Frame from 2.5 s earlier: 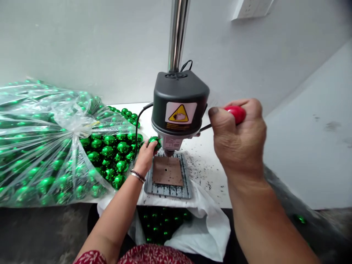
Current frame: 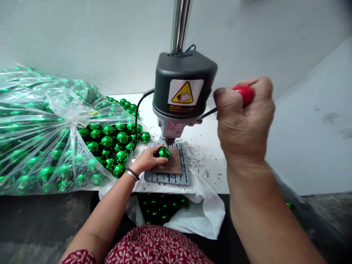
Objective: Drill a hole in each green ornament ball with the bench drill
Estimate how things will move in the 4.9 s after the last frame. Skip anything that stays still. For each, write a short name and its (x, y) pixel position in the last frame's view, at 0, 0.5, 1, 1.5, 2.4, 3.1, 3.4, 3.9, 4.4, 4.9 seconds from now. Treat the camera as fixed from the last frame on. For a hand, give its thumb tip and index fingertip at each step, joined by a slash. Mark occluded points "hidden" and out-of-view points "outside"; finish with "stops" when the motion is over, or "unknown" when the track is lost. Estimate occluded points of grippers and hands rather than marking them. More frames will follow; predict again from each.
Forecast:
drill feed lever with red knob: (242, 95) (241, 95) (241, 96) (241, 95) (241, 94) (240, 94) (241, 95) (242, 94) (243, 119) (240, 135)
left hand: (167, 161)/(167, 152) (163, 154)/(163, 152) (168, 161)/(167, 152) (164, 158)/(165, 150) (162, 160)/(163, 147) (168, 159)/(166, 146) (169, 161)/(167, 147) (170, 165)/(168, 148) stops
right hand: (217, 90)/(225, 95) (217, 90)/(227, 96) (219, 88)/(226, 98) (219, 86)/(229, 95) (219, 87)/(235, 95) (216, 86)/(232, 94) (218, 87)/(229, 96) (218, 84)/(226, 96) (223, 111)/(224, 117) (224, 116)/(228, 134)

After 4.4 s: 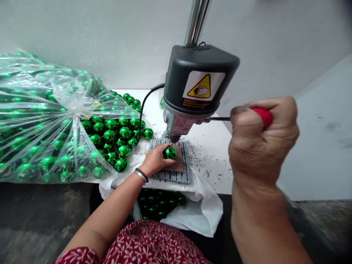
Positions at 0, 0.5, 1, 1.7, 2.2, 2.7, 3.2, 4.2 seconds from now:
drill feed lever with red knob: (261, 118) (256, 135) (250, 143) (235, 154) (264, 101) hidden hidden (256, 96)
shiny green ornament ball: (171, 153) (171, 154) (171, 154) (170, 154) (168, 157) (153, 175) (144, 197) (154, 203)
left hand: (174, 162)/(171, 146) (173, 162)/(172, 146) (175, 162)/(172, 146) (174, 163)/(172, 149) (174, 166)/(172, 151) (157, 191)/(156, 164) (143, 207)/(149, 185) (155, 216)/(155, 183)
right hand: (240, 109)/(239, 115) (241, 114)/(242, 133) (232, 132)/(230, 137) (220, 145)/(221, 149) (243, 87)/(243, 104) unknown

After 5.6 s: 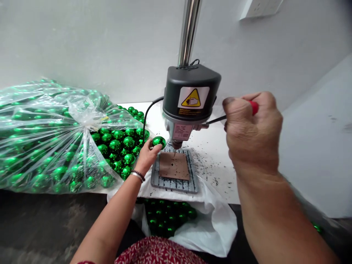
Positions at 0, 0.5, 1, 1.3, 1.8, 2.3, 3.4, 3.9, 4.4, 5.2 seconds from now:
drill feed lever with red knob: (251, 108) (252, 108) (252, 108) (252, 108) (252, 107) (249, 126) (230, 158) (251, 102) (250, 106) (252, 110)
shiny green ornament ball: (158, 143) (157, 155) (161, 158) (167, 160) (173, 162) (174, 161) (174, 162) (170, 172) hidden hidden
left hand: (160, 145)/(158, 143) (158, 153)/(158, 153) (161, 156)/(163, 153) (171, 160)/(169, 157) (175, 169)/(173, 154) (177, 169)/(173, 155) (177, 169)/(174, 156) (175, 181)/(172, 169) (152, 149)/(151, 138) (162, 146)/(157, 140)

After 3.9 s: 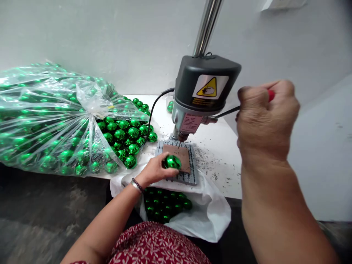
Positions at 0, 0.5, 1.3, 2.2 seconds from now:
drill feed lever with red knob: (268, 95) (267, 99) (269, 102) (265, 104)
shiny green ornament ball: hidden hidden (161, 138) (172, 150)
left hand: (177, 171)/(175, 161) (155, 140)/(156, 130) (167, 138)/(161, 132) (175, 154)/(173, 145)
right hand: (249, 86)/(250, 95) (243, 91)/(245, 97) (247, 93)/(255, 102) (245, 94)/(254, 103)

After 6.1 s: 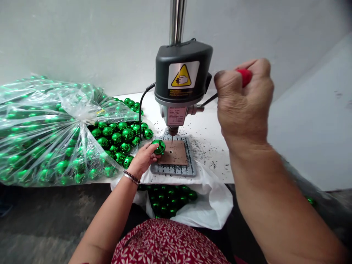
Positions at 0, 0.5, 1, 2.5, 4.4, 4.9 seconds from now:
drill feed lever with red knob: (243, 77) (242, 78) (243, 81) (229, 134) hidden hidden
shiny green ornament ball: (158, 147) (167, 146) (172, 150) (172, 149) (169, 168) (169, 168)
shiny green ornament ball: (129, 162) (129, 162) (129, 162) (129, 162) (146, 154) (163, 142)
left hand: (159, 144)/(159, 145) (171, 148)/(163, 142) (173, 157)/(171, 145) (176, 156)/(171, 145) (150, 158)/(143, 146) (168, 142)/(161, 136)
right hand: (221, 73)/(228, 80) (218, 73)/(229, 79) (221, 75)/(230, 82) (213, 126)/(219, 127) unknown

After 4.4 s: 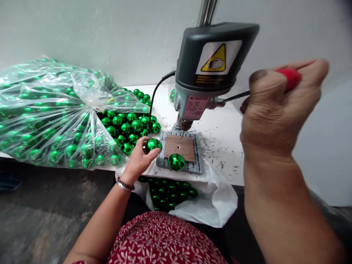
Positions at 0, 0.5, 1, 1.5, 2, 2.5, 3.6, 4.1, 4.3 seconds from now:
drill feed lever with red knob: hidden hidden (287, 81) (284, 41) (282, 38) (282, 40) (284, 38) stops
shiny green ornament ball: (153, 146) (172, 136) (171, 139) (174, 140) (178, 143) (175, 141) (181, 143) (178, 139) (178, 140)
left hand: (157, 150)/(150, 138) (178, 136)/(170, 130) (176, 141)/(173, 137) (178, 143)/(174, 134) (181, 151)/(178, 136) (180, 144)/(177, 137) (185, 149)/(182, 135) (182, 140)/(179, 135) (182, 141)/(180, 138)

